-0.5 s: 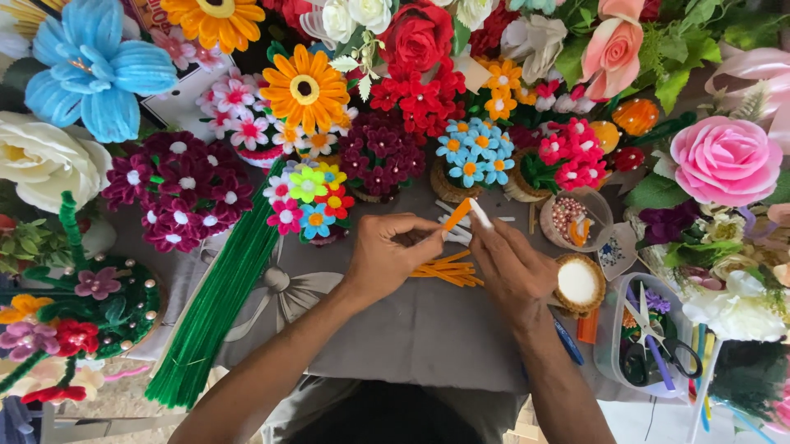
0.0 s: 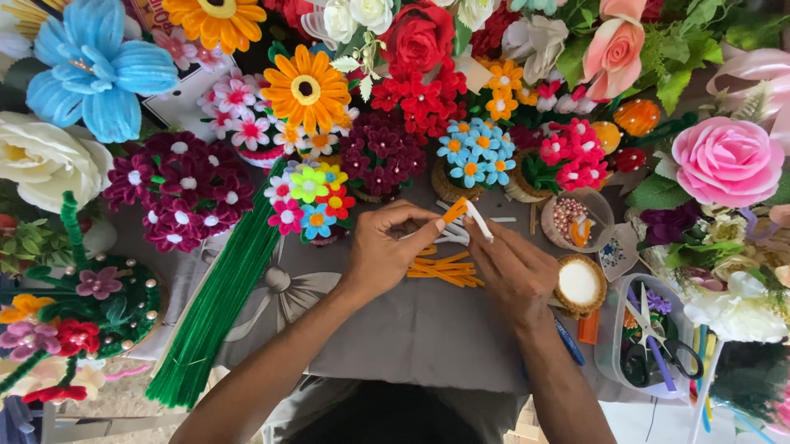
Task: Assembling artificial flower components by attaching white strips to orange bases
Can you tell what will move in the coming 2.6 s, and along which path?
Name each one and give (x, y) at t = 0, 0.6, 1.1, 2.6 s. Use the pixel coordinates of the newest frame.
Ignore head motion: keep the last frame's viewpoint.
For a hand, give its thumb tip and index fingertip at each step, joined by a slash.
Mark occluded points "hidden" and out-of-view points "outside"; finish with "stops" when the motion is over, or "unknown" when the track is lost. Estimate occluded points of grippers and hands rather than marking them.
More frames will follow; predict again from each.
folded orange pipe cleaner piece: (454, 211) (455, 208) (453, 200) (455, 245)
white pipe cleaner strip: (479, 221) (465, 225) (451, 229) (432, 251)
left hand: (442, 223)/(445, 217) (440, 220)/(442, 217) (442, 215)/(444, 210) (475, 263)/(473, 246)
right hand: (474, 227)/(464, 229) (472, 226)/(461, 228) (457, 242)/(452, 236) (467, 236)/(466, 235)

